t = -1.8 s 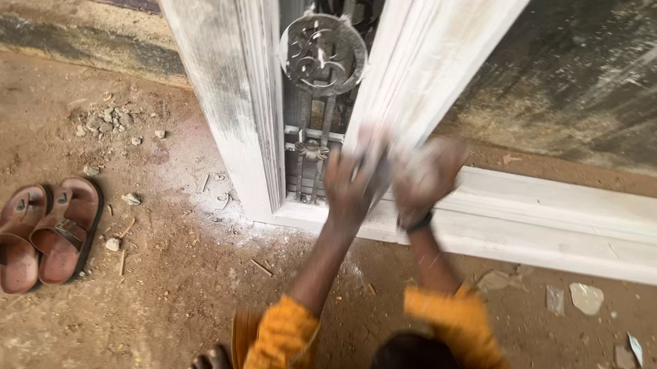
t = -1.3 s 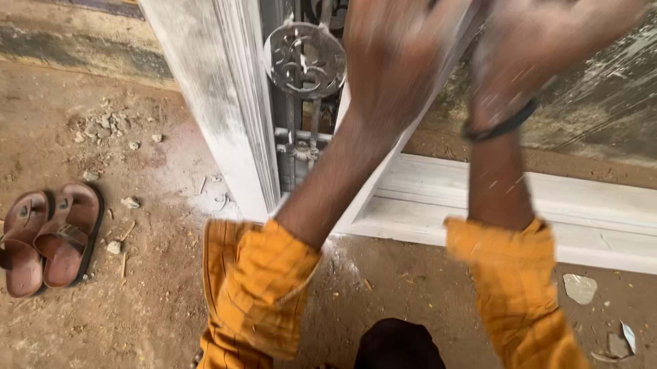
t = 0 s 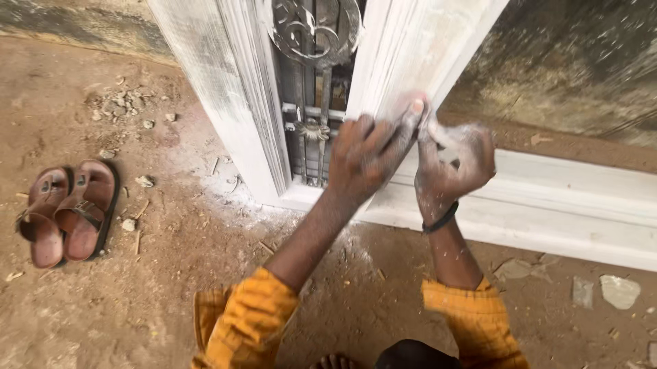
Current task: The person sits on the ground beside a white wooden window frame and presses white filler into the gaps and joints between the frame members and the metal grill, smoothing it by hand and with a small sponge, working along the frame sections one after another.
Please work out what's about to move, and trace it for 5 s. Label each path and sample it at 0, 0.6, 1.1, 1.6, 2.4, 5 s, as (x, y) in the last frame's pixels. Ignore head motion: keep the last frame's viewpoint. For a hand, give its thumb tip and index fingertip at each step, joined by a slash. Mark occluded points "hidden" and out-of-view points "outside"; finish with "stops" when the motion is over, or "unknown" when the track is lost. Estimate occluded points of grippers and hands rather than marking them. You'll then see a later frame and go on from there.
small pink sandpaper piece: (413, 106) (389, 130) (385, 122) (414, 26) outside outside
left hand: (415, 121)/(426, 103) (394, 150)/(397, 134) (393, 151)/(386, 136) (379, 65)/(387, 54) outside outside
right hand: (428, 107)/(439, 120) (402, 133)/(410, 143) (419, 138)/(435, 140) (438, 56)/(468, 56) outside outside

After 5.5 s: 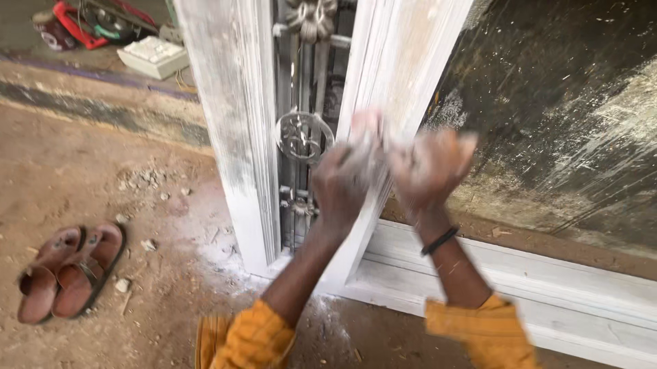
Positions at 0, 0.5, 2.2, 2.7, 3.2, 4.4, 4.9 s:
small pink sandpaper piece: (369, 125) (404, 26) hidden outside outside outside (350, 134)
left hand: (382, 136)/(376, 122) (355, 47)/(363, 31) outside (421, 36)/(413, 10) outside outside (345, 109)/(342, 104)

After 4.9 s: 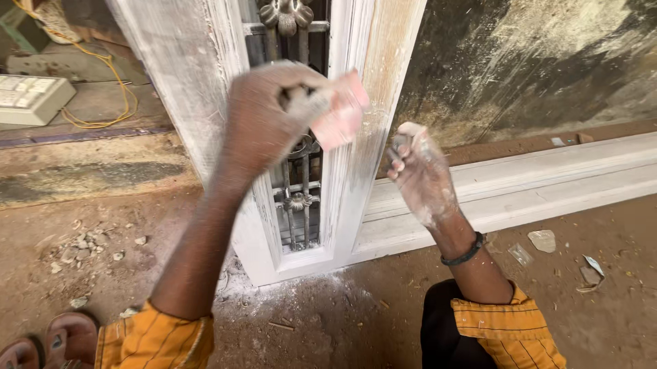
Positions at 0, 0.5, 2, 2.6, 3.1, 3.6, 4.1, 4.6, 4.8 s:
small pink sandpaper piece: (340, 110) (369, 141) (426, 137) (397, 133) (409, 144) (412, 142) (420, 144) (426, 135) (453, 85)
left hand: (328, 88)/(322, 84) (359, 127)/(358, 116) (365, 117)/(376, 78) (364, 118)/(343, 52) (355, 116)/(339, 60) (337, 111)/(345, 55) (384, 114)/(349, 59) (383, 109)/(351, 55) (390, 77)/(350, 30)
right hand: (421, 140)/(408, 129) (427, 166)/(404, 163) (439, 135)/(435, 118) (402, 151)/(396, 133) (404, 145)/(409, 126) (407, 144)/(414, 126) (413, 139)/(419, 131) (423, 125)/(429, 116) (449, 75)/(480, 51)

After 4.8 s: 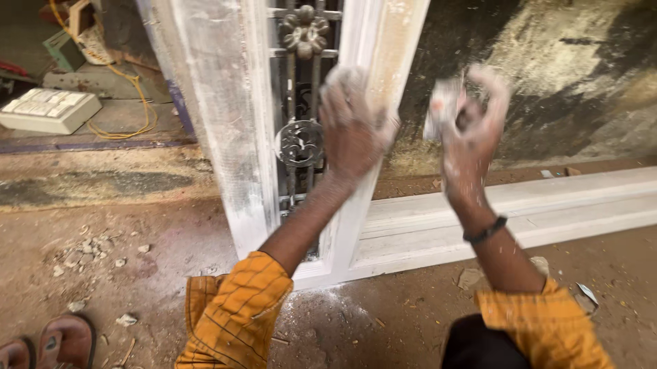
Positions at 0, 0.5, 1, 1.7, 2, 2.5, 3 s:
small pink sandpaper piece: (442, 110) (392, 108) (369, 138) (389, 38) (372, 138) (392, 69) outside
left hand: (389, 103)/(355, 62) (347, 64)/(352, 33) (335, 68)/(329, 31) (339, 68)/(328, 30) (344, 68)/(332, 30) (352, 4)/outside (347, 15)/outside
right hand: (439, 101)/(464, 82) (395, 96)/(401, 98) (368, 132)/(376, 137) (389, 42)/(394, 49) (373, 124)/(377, 130) (389, 62)/(395, 67) outside

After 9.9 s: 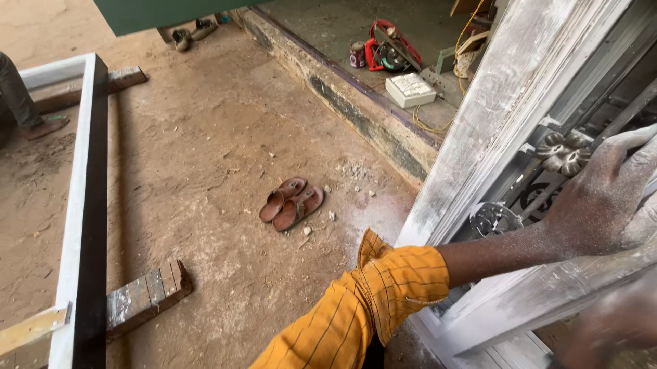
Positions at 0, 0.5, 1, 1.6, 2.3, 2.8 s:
small pink sandpaper piece: hidden hidden outside outside outside (564, 331)
right hand: (632, 271)/(631, 285) outside (650, 267)/(651, 289) outside outside (567, 315)/(572, 323)

